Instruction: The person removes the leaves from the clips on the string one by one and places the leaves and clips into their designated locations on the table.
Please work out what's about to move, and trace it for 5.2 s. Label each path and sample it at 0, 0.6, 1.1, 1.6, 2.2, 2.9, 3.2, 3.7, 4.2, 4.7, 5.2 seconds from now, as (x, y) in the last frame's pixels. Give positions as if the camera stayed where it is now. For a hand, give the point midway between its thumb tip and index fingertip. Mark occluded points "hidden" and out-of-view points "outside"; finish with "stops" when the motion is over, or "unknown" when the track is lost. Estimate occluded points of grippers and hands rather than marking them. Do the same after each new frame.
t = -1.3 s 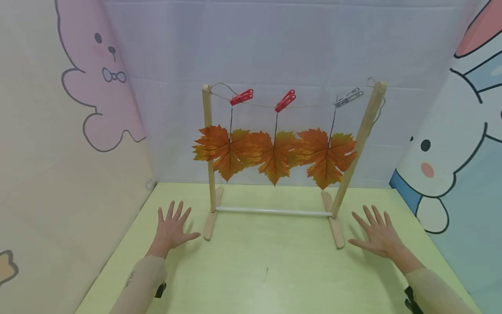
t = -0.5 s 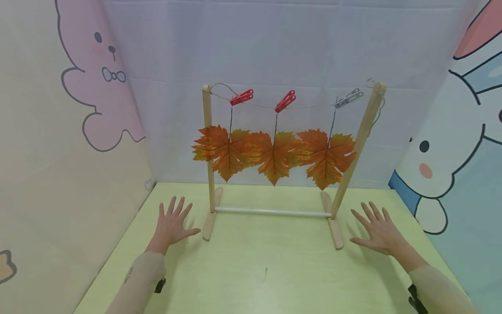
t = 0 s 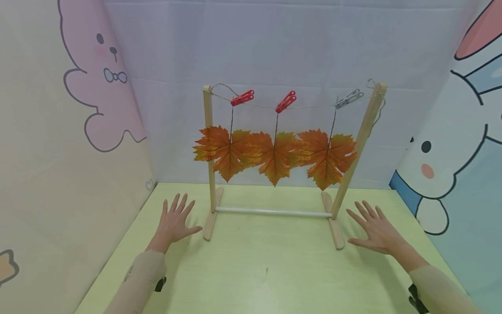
left hand: (196, 215) (199, 211) (201, 207) (205, 204) (210, 199) (216, 189) (217, 184) (219, 179) (221, 163) (225, 152) (228, 143)
right hand: (346, 225) (342, 224) (336, 221) (327, 220) (320, 215) (314, 204) (312, 200) (309, 196) (304, 188) (301, 181) (297, 178)

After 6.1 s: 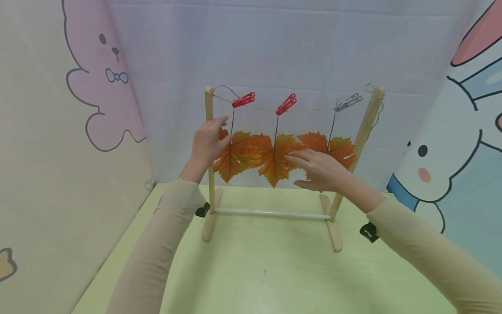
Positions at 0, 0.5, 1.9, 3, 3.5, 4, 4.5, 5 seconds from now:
right hand: (289, 172) (273, 155) (255, 111) (252, 102) (248, 101) (248, 101) (249, 102) (252, 102)

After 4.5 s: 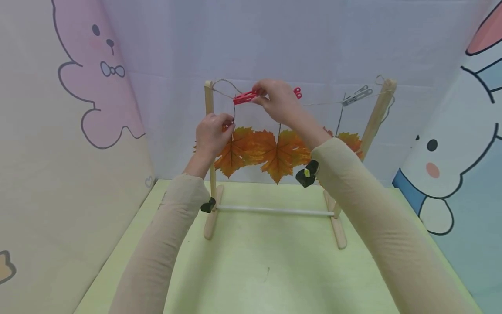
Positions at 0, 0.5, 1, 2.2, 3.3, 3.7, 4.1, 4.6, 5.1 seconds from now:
orange maple leaf: (230, 148) (230, 150) (228, 151) (221, 158) (213, 170) (206, 178) (198, 185) (195, 192) (187, 203)
red plastic clothespin: (246, 97) (248, 97) (252, 94) (260, 106) (282, 137) (289, 147) (301, 159) (308, 166) (310, 177)
left hand: (232, 122) (233, 124) (231, 126) (224, 133) (215, 146) (209, 154) (200, 160) (194, 166) (189, 176)
right hand: (251, 96) (254, 96) (257, 93) (264, 105) (283, 138) (294, 147) (304, 159) (313, 167) (316, 177)

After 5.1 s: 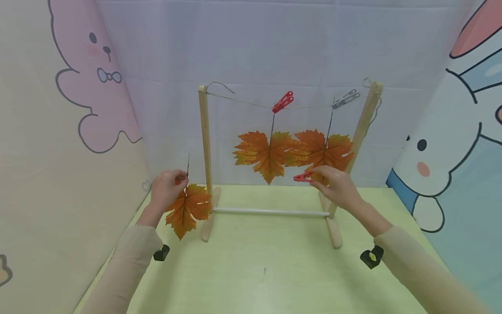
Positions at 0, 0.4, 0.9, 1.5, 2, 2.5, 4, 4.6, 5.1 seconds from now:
orange maple leaf: (184, 206) (179, 215) (176, 221) (173, 233) (169, 243) (171, 249) (170, 259) stops
red plastic clothespin: (304, 177) (307, 185) (313, 195) (314, 205) (313, 213) (310, 217) (313, 229) (314, 236) (315, 240)
left hand: (186, 178) (180, 187) (175, 194) (174, 203) (173, 213) (175, 219) (177, 231) (177, 236) (179, 236)
right hand: (309, 178) (312, 186) (317, 196) (319, 207) (317, 215) (315, 219) (316, 231) (317, 238) (318, 242)

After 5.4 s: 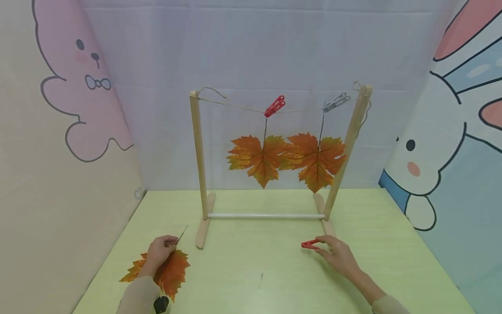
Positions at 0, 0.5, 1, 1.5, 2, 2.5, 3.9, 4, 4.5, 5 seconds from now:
left hand: (174, 245) (174, 244) (176, 242) (176, 237) (182, 229) (184, 226) (203, 204) (204, 204) (210, 198) (214, 192)
right hand: (314, 246) (317, 247) (314, 251) (315, 251) (316, 250) (315, 250) (319, 220) (320, 218) (316, 206) (313, 193)

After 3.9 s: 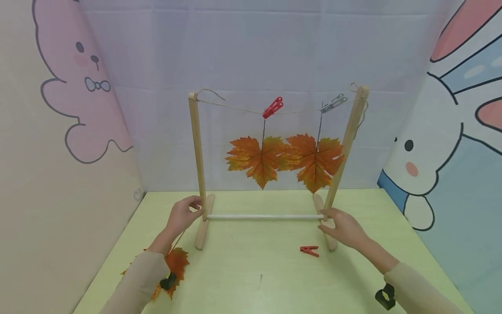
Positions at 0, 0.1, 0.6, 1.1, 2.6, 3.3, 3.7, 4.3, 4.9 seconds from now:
left hand: (202, 205) (203, 205) (209, 199) (213, 193) (244, 161) (254, 139) (258, 135) (264, 131) (265, 131)
right hand: (318, 220) (318, 219) (315, 207) (311, 193) (297, 152) (291, 130) (289, 116) (287, 108) (285, 108)

